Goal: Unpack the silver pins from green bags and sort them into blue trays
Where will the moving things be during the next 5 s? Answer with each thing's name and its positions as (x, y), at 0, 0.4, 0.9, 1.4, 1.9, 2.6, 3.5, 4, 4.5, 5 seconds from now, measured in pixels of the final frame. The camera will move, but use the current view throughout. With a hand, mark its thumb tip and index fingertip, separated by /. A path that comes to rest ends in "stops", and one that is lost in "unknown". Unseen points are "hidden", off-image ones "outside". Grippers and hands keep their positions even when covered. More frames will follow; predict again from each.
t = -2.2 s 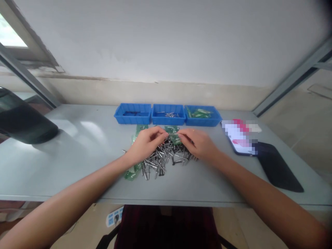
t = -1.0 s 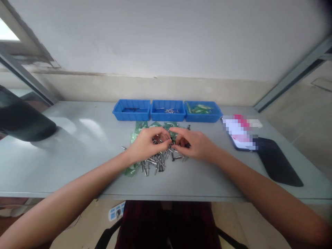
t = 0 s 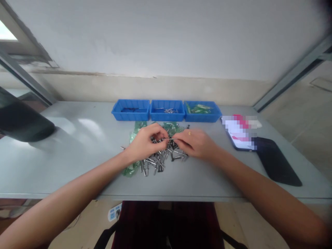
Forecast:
silver pin: (169, 139) (167, 137) (171, 141) (170, 140) (166, 137) (171, 132) (171, 132) (172, 137) stops
left hand: (166, 141)/(166, 141) (168, 139)/(166, 139) (169, 141)/(168, 140) (169, 137)/(166, 137) (170, 138)/(167, 139) (168, 131)/(165, 139) (166, 130)/(163, 141) (171, 136)/(170, 142) (173, 143)/(178, 144) (174, 147)/(176, 139)
right hand: (177, 141)/(174, 142) (177, 141)/(174, 142) (174, 146)/(177, 148) (172, 150)/(173, 141) (176, 140)/(174, 138) (178, 136)/(176, 135) (179, 135)/(177, 136) (176, 140)/(175, 141) (177, 141)/(173, 140) (177, 143)/(172, 138)

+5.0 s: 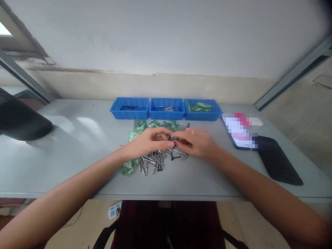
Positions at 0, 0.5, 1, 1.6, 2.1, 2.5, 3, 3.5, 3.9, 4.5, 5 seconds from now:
silver pin: (171, 138) (172, 140) (172, 129) (171, 128) (170, 129) (170, 131) (170, 136) (169, 139) (169, 138) (171, 138) (171, 129)
left hand: (173, 145)/(176, 138) (175, 150)/(176, 140) (166, 128)/(165, 136) (165, 128)/(164, 132) (165, 128)/(164, 130) (169, 134)/(168, 131) (169, 134)/(167, 134) (170, 142)/(169, 143) (168, 141)/(168, 143) (169, 138)/(168, 140) (168, 133)/(168, 131)
right hand: (176, 142)/(172, 137) (177, 146)/(173, 147) (181, 132)/(178, 130) (181, 130)/(178, 129) (178, 134)/(176, 134) (177, 135)/(176, 135) (173, 141)/(171, 136) (175, 141)/(167, 137) (174, 140)/(171, 139) (174, 143)/(173, 141) (177, 131)/(178, 137)

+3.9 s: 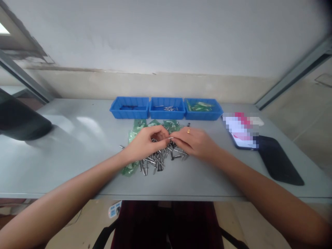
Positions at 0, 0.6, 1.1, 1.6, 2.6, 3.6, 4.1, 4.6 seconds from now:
silver pin: (169, 138) (171, 138) (171, 129) hidden hidden hidden hidden hidden
left hand: (169, 141)/(168, 143) (169, 138)/(168, 140) (168, 133)/(169, 131) (167, 144)/(169, 144) (168, 144)/(169, 141) (166, 140)/(167, 141) (165, 132)/(169, 132) (169, 136)/(170, 129)
right hand: (175, 140)/(172, 139) (174, 143)/(173, 141) (177, 131)/(178, 137) (182, 121)/(182, 102) (174, 141)/(172, 135) (173, 143)/(172, 134) (176, 133)/(172, 131) (177, 136)/(174, 137)

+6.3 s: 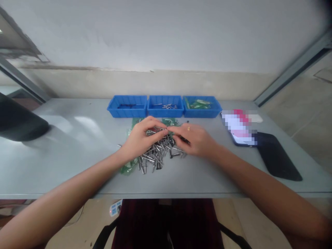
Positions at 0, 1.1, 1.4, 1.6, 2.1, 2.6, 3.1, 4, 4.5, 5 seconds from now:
silver pin: (164, 129) (166, 129) (167, 132) (166, 132) (169, 126) (169, 124) (171, 123) (170, 127) (171, 130) (172, 132)
left hand: (166, 132)/(168, 131) (167, 132)/(167, 132) (168, 134)/(167, 134) (168, 134)/(166, 133) (162, 126)/(162, 128) (162, 126)/(163, 124) (162, 127)/(165, 123) (168, 137)/(170, 118) (171, 143)/(174, 121) (172, 145)/(175, 122)
right hand: (177, 136)/(168, 131) (178, 137)/(169, 129) (178, 132)/(172, 129) (177, 132)/(173, 133) (180, 129)/(176, 130) (180, 128)/(178, 129) (182, 127)/(179, 128) (172, 139)/(174, 132) (172, 143)/(172, 120) (172, 143)/(171, 128)

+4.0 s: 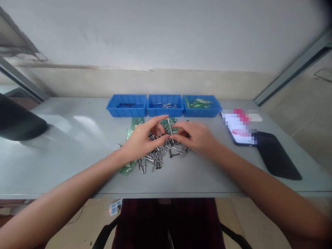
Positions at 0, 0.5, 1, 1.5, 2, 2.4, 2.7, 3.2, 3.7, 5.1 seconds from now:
left hand: (167, 137)/(170, 117) (171, 143)/(173, 120) (172, 145)/(174, 121) (169, 138)/(172, 120) (171, 142)/(173, 121) (172, 142)/(174, 121) (171, 140)/(171, 120) (167, 138)/(172, 120) (166, 139)/(177, 124) (165, 133)/(171, 121)
right hand: (172, 138)/(174, 131) (171, 142)/(171, 119) (172, 142)/(170, 127) (172, 139)/(167, 126) (172, 142)/(168, 127) (177, 136)/(168, 129) (176, 131)/(171, 122) (175, 129)/(173, 132) (175, 130)/(172, 130) (178, 126)/(177, 126)

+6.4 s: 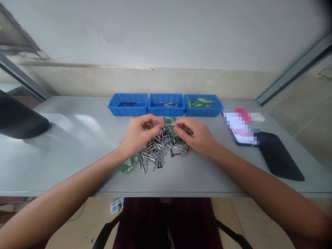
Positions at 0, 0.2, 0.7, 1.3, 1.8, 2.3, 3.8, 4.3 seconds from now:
left hand: (162, 125)/(164, 125) (162, 125)/(164, 126) (165, 126)/(164, 130) (164, 127)/(164, 128) (165, 125)/(165, 129) (166, 127)/(165, 131) (164, 125)/(165, 120) (166, 135)/(170, 132)
right hand: (175, 129)/(173, 129) (176, 128)/(174, 130) (178, 126)/(175, 126) (180, 126)/(179, 125) (180, 125)/(179, 125) (179, 126)/(176, 127) (182, 123)/(178, 126) (186, 109)/(181, 105)

